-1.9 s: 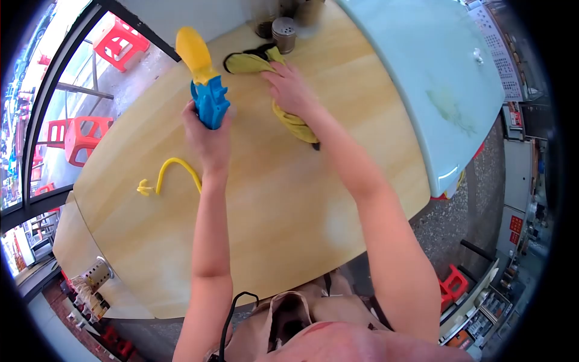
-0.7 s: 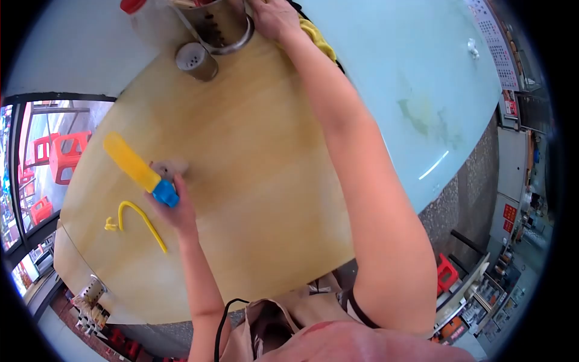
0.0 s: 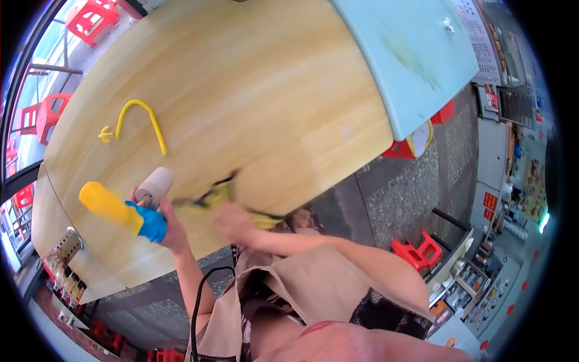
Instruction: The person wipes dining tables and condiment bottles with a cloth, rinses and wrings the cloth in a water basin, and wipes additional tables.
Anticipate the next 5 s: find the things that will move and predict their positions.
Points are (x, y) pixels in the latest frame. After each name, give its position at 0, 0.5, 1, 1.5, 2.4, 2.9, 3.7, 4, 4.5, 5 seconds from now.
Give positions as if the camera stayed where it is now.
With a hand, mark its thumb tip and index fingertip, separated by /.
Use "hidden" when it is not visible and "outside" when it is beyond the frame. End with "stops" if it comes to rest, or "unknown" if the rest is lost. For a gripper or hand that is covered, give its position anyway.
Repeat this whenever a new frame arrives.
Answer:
yellow and black cloth: (222, 201) (326, 39) (222, 40) (166, 98) (214, 192) (272, 142) (129, 269) (162, 229) (290, 106) (233, 33)
blue and yellow toy gun: (131, 215) (129, 223) (126, 208) (142, 250) (145, 264) (148, 284) (184, 337) (166, 304) (165, 243) (190, 232)
pale plastic toothpick holder: (156, 186) (147, 190) (149, 176) (154, 223) (140, 250) (139, 260) (176, 309) (158, 265) (158, 212) (172, 209)
yellow coiled cord toy: (138, 107) (138, 107) (138, 107) (131, 116) (95, 165) stops
left hand: (161, 195)/(139, 191) (148, 197)/(131, 197) (149, 182)/(129, 180) (155, 232)/(140, 234) (151, 260)/(141, 270) (148, 261)/(143, 268) (177, 319)/(173, 318) (162, 282)/(163, 283) (162, 224)/(155, 226) (175, 220)/(164, 224)
right hand: (224, 223)/(217, 213) (317, 22)/(318, 15) (222, 46)/(222, 46) (141, 103)/(144, 100) (212, 156)/(211, 152) (287, 114)/(282, 101) (130, 278)/(124, 274) (147, 207)/(141, 207) (274, 81)/(271, 69) (239, 33)/(235, 19)

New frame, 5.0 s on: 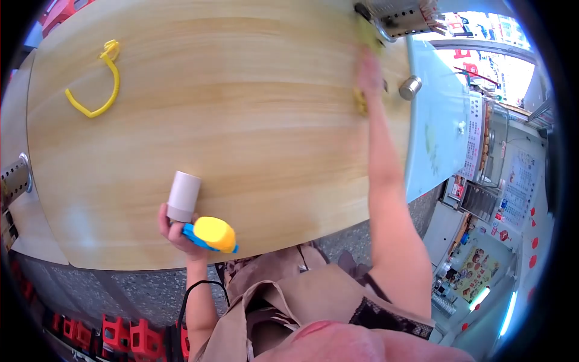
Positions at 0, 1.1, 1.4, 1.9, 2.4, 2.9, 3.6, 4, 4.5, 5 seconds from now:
yellow and black cloth: (366, 63) (411, 108) (414, 158) (427, 153) (427, 153) (427, 153) (396, 166) (396, 166) (376, 155) (347, 118)
blue and yellow toy gun: (210, 235) (345, 116) (400, 45) (400, 33) (441, 84) (413, 47) (413, 57) stops
pale plastic toothpick holder: (184, 196) (349, 93) (388, 59) (378, 43) stops
metal shaker: (410, 88) (410, 88) (410, 88) (408, 67) (399, 51) stops
yellow coiled cord toy: (109, 95) (109, 95) (109, 95) (109, 95) (109, 95) (109, 95) (111, 81) (100, 102) (232, 113) (358, 122)
left hand: (191, 213)/(178, 216) (357, 106)/(348, 82) (395, 59)/(400, 42) (397, 46)/(392, 24) (423, 108)/(423, 82) (299, 114)/(296, 85) (114, 71)/(88, 78) (130, 53)/(119, 56) (233, 78)/(243, 52) (381, 148)/(369, 143)
right hand: (348, 58)/(352, 44) (386, 119)/(390, 109) (398, 168)/(403, 160) (406, 67)/(407, 67) (439, 93)/(439, 84) (420, 63)/(425, 47) (395, 151)/(408, 146) (398, 153)/(411, 149) (334, 142)/(347, 122) (304, 114)/(306, 98)

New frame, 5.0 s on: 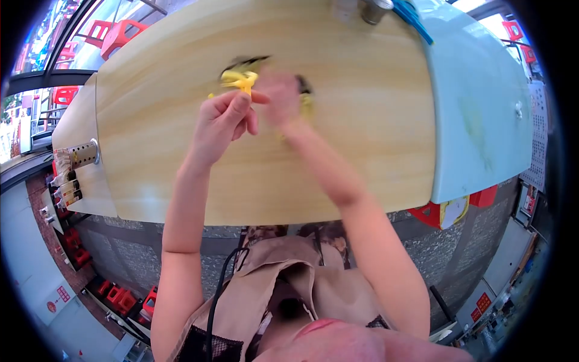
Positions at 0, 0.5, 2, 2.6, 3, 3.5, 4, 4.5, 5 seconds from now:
yellow and black cloth: (276, 86) (487, 277) (488, 336) (482, 318) (465, 310) (505, 228) (477, 122) (456, 8) (493, 103)
blue and yellow toy gun: (409, 16) (409, 16) (409, 16) (409, 16) (409, 16) (409, 16) (406, 9) (402, 8) (398, 10)
yellow coiled cord toy: (239, 83) (467, 241) (493, 274) (477, 253) (438, 233) (407, 33) (398, 52) stops
left hand: (249, 98)/(260, 98) (478, 249)/(458, 259) (466, 214)/(464, 207) (469, 242)/(462, 245) (456, 238)/(451, 236) (420, 44)/(414, 40) (418, 41)/(426, 36) (422, 50)/(425, 39) (461, 9)/outside
right hand: (263, 94)/(263, 80) (473, 250)/(472, 243) (495, 321)/(497, 317) (485, 295)/(489, 293) (450, 280)/(459, 273) (480, 221)/(487, 215) (451, 138)/(447, 128) outside (458, 92)/(463, 82)

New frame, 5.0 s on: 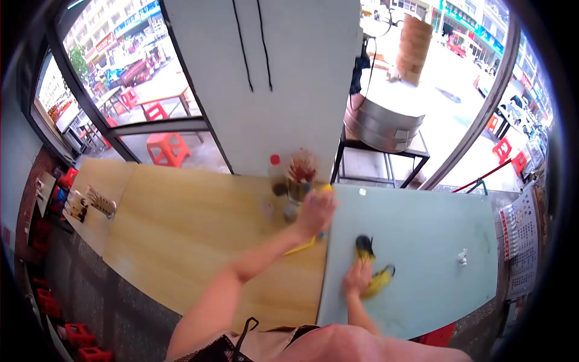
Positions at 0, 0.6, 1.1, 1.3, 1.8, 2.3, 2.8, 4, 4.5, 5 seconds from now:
yellow and black cloth: (371, 271) (357, 267) (359, 282) (362, 292) (339, 329) (464, 303) (352, 325) (461, 253) (403, 218) (472, 241)
crumpled white tissue: (462, 258) (462, 258) (462, 258) (462, 258) hidden hidden hidden (387, 249) stops
black pull cord: (265, 47) outside (263, 17) (252, 10) hidden hidden hidden hidden hidden hidden
left hand: (329, 208)/(333, 195) (271, 39)/(264, 40) (267, 61)/(259, 65) (258, 61)/(249, 59) (339, 264)/(344, 245) (337, 287)/(328, 274) (330, 286)/(323, 273) (390, 254)/(392, 241) (387, 257)/(391, 242) (385, 256)/(389, 243)
right hand: (353, 266)/(361, 258) (342, 285)/(353, 277) (341, 290)/(352, 280) (341, 288)/(352, 278) (320, 330)/(326, 321) (464, 295)/(472, 287) (338, 325)/(342, 314) (458, 247)/(461, 244) (388, 221)/(384, 214) (473, 231)/(474, 229)

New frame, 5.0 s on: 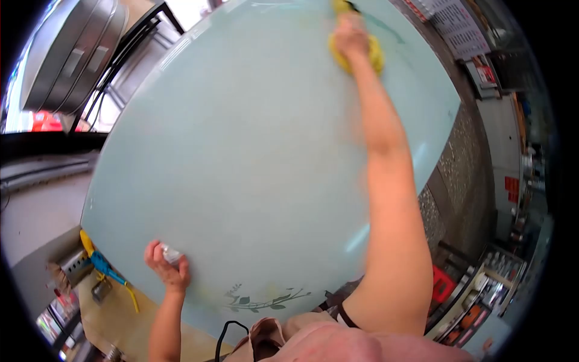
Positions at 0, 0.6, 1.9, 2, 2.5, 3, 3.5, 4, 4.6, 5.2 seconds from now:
yellow and black cloth: (355, 43) (284, 294) (370, 302) (354, 312) (319, 99) (314, 25) outside outside outside (447, 110)
crumpled white tissue: (171, 255) (158, 273) (333, 331) (313, 340) (285, 310) (235, 206) (229, 212) (224, 216) (219, 222) (235, 207)
left hand: (181, 256)/(161, 244) (141, 248)/(140, 238) (315, 305)/(301, 307) (302, 312)/(282, 315) (288, 303)/(270, 308) (239, 206)/(214, 206) (239, 210)/(213, 210) (235, 215)/(211, 212) (231, 218)/(209, 217) (238, 205)/(213, 207)
right hand: (341, 25)/(342, 21) (258, 303)/(256, 291) (367, 309)/(366, 300) (346, 326)/(346, 320) (310, 87)/(305, 79) (279, 24)/(272, 14) outside outside outside (439, 102)/(446, 93)

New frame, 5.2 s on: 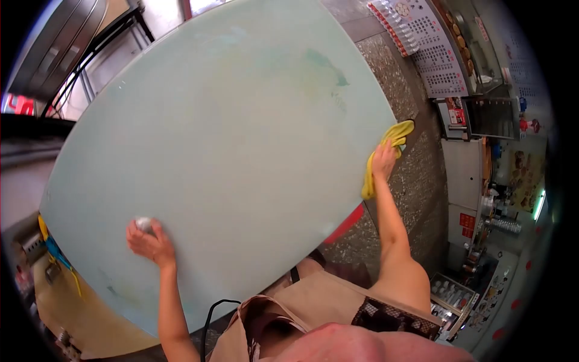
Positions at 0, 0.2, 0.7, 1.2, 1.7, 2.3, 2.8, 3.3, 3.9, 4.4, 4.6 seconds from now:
yellow and black cloth: (385, 156) (280, 235) (147, 245) (291, 121) (203, 323) (346, 336) (322, 361) (345, 351) (414, 342) (413, 326) (408, 323)
crumpled white tissue: (144, 225) (134, 233) (156, 337) (156, 336) (166, 340) (336, 323) outside hidden hidden hidden hidden
left hand: (152, 221)/(133, 220) (140, 237)/(131, 227) (157, 334)/(153, 336) (157, 330)/(150, 335) (169, 335)/(158, 339) (336, 325)/(338, 318) (365, 341)/(370, 339) (390, 316)/(393, 314) (415, 336)/(414, 336) (418, 322)/(419, 320) (411, 323)/(413, 318)
right hand: (378, 147)/(388, 139) (263, 250)/(266, 229) (118, 230)/(111, 221) (246, 87)/(251, 78) (198, 335)/(190, 335) (361, 326)/(349, 326) outside/(324, 361) (347, 355)/(344, 354) (414, 346)/(414, 348) (410, 330)/(407, 333) (408, 324)/(403, 327)

